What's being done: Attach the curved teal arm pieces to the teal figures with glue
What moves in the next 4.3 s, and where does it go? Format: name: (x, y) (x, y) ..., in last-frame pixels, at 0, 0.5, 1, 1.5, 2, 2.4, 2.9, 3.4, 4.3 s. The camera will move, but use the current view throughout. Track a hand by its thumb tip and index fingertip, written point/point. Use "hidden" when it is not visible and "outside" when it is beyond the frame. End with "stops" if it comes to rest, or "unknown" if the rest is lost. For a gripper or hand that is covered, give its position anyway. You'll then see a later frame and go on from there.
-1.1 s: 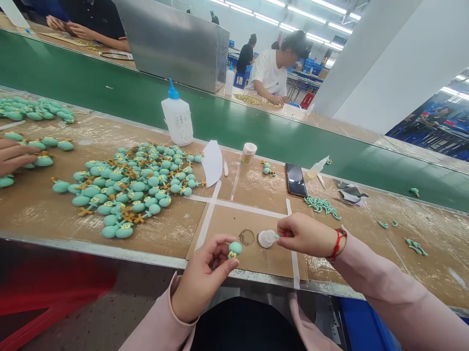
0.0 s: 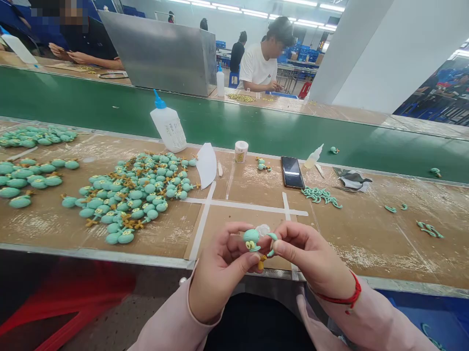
teal figure with orange legs: (253, 244) (256, 242) (259, 246) (257, 238) (253, 252) (254, 256) (254, 262) (253, 262) (250, 265)
curved teal arm piece: (273, 244) (273, 243) (272, 247) (265, 248) (258, 274) (260, 279) (259, 285) (258, 287) (256, 291)
left hand: (261, 254)/(254, 232) (264, 250)/(256, 231) (264, 256)/(259, 233) (264, 256)/(261, 227) (250, 275)/(249, 248) (249, 284)/(250, 254) (244, 291)/(248, 259) (243, 291)/(247, 258) (243, 293)/(250, 262)
right hand: (272, 245)/(274, 251) (271, 249)/(277, 255) (271, 254)/(276, 262) (273, 249)/(263, 256) (250, 283)/(252, 250) (256, 289)/(255, 255) (250, 289)/(260, 266) (251, 297)/(256, 269) (246, 291)/(254, 266)

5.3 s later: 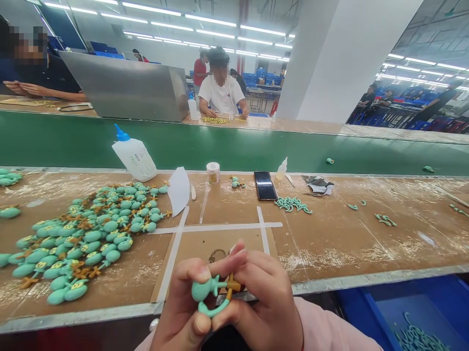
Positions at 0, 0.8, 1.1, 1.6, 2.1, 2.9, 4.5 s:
teal figure with orange legs: hidden (177, 313) hidden (178, 228) (199, 193) (263, 168) (263, 168)
curved teal arm piece: (214, 311) (226, 314) (221, 289) (225, 245) (230, 208) (257, 164) (257, 164)
teal figure with orange legs: (149, 227) (149, 227) (149, 227) (149, 227) (149, 227) (147, 231) (173, 252)
left hand: (197, 311)/(200, 286) (196, 332)/(206, 290) (189, 296)/(208, 266) (198, 252)/(211, 251) (187, 229)/(196, 227) (144, 235)/(147, 232) (174, 255)/(171, 242)
right hand: (213, 332)/(221, 295) (207, 333)/(222, 296) (222, 293)/(230, 296) (226, 258)/(225, 257) (226, 211)/(231, 213) (255, 171)/(260, 175) (291, 218)/(287, 217)

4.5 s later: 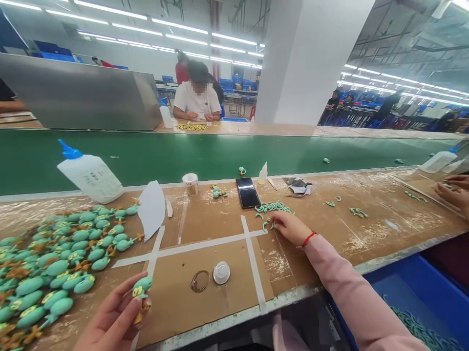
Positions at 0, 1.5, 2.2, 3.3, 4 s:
teal figure with orange legs: (142, 292) (157, 318) stops
curved teal arm piece: hidden (275, 241) (247, 249) (244, 249) (245, 254)
left hand: (143, 297)/(139, 278) (154, 325)/(164, 290) (162, 317)/(169, 289) (159, 321)/(166, 294) (160, 318)/(167, 294)
right hand: (275, 225)/(271, 224) (279, 240)/(275, 242) (250, 249)/(250, 245) (248, 252)/(252, 256) (252, 253)/(245, 253)

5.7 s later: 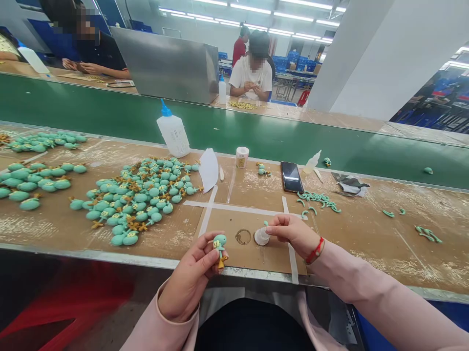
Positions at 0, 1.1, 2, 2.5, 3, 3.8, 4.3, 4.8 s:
teal figure with orange legs: (220, 247) (220, 247) (218, 248) (244, 241) (246, 240) (249, 244) (250, 241) (250, 258)
curved teal arm piece: (266, 224) (270, 222) (271, 233) (271, 231) (266, 239) (262, 242) (258, 250) (255, 278)
left hand: (220, 249)/(223, 234) (221, 247)/(223, 234) (222, 250)/(222, 235) (247, 246)/(243, 227) (253, 249)/(243, 228) (256, 253)/(247, 232) (256, 258)/(252, 228) (247, 281)/(246, 250)
right hand: (264, 230)/(274, 231) (270, 228)/(276, 231) (273, 239)/(280, 240) (274, 232)/(274, 235) (269, 242)/(270, 247) (264, 252)/(265, 257) (267, 257)/(257, 261) (255, 285)/(270, 258)

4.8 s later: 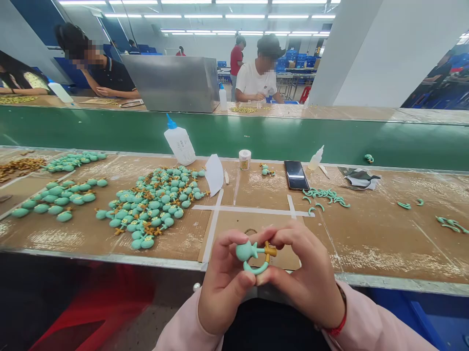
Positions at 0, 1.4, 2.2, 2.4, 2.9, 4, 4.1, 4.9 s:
teal figure with orange legs: (251, 252) (254, 256) (253, 256) (253, 257) (252, 257) (258, 253) (258, 253) (256, 233)
curved teal arm piece: (256, 270) (258, 275) (256, 275) (257, 276) (256, 276) (262, 273) (262, 273) (263, 237)
left hand: (248, 272)/(247, 244) (251, 279)/(249, 255) (248, 285)/(248, 256) (249, 285)/(248, 257) (248, 281)/(248, 255) (250, 280)/(250, 255) (250, 279)/(250, 254) (244, 248)/(250, 230)
right hand: (256, 276)/(270, 252) (262, 283)/(268, 273) (258, 283)/(266, 273) (260, 282)/(267, 273) (258, 279)/(262, 269) (258, 274)/(260, 261) (258, 273)/(261, 262) (267, 248)/(271, 261)

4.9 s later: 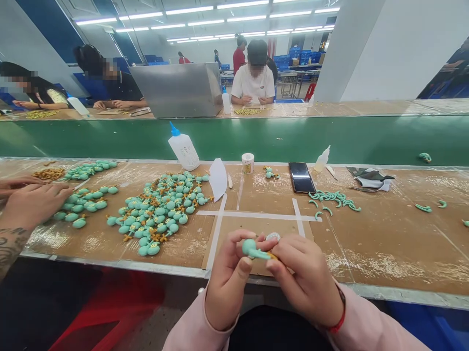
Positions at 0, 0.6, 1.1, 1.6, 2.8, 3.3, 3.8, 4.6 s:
teal figure with orange legs: (254, 250) (238, 222) (227, 179) hidden (282, 162) stops
curved teal arm piece: (259, 254) (240, 211) (229, 174) hidden (283, 158) stops
teal figure with orange legs: (183, 219) (183, 219) (183, 219) (200, 205) (192, 221) (196, 237) (198, 235) (227, 234)
curved teal arm piece: hidden hidden hidden hidden hidden hidden (319, 211) (299, 221)
left hand: (245, 260)/(251, 240) (236, 231)/(242, 231) (228, 214)/(229, 216) (197, 207)/(202, 202) (181, 209)/(195, 216) (178, 224)/(198, 234) (187, 221)/(201, 231) (222, 220)/(236, 231)
right hand: (268, 261)/(273, 274) (262, 240)/(259, 239) (257, 203)/(262, 209) unknown

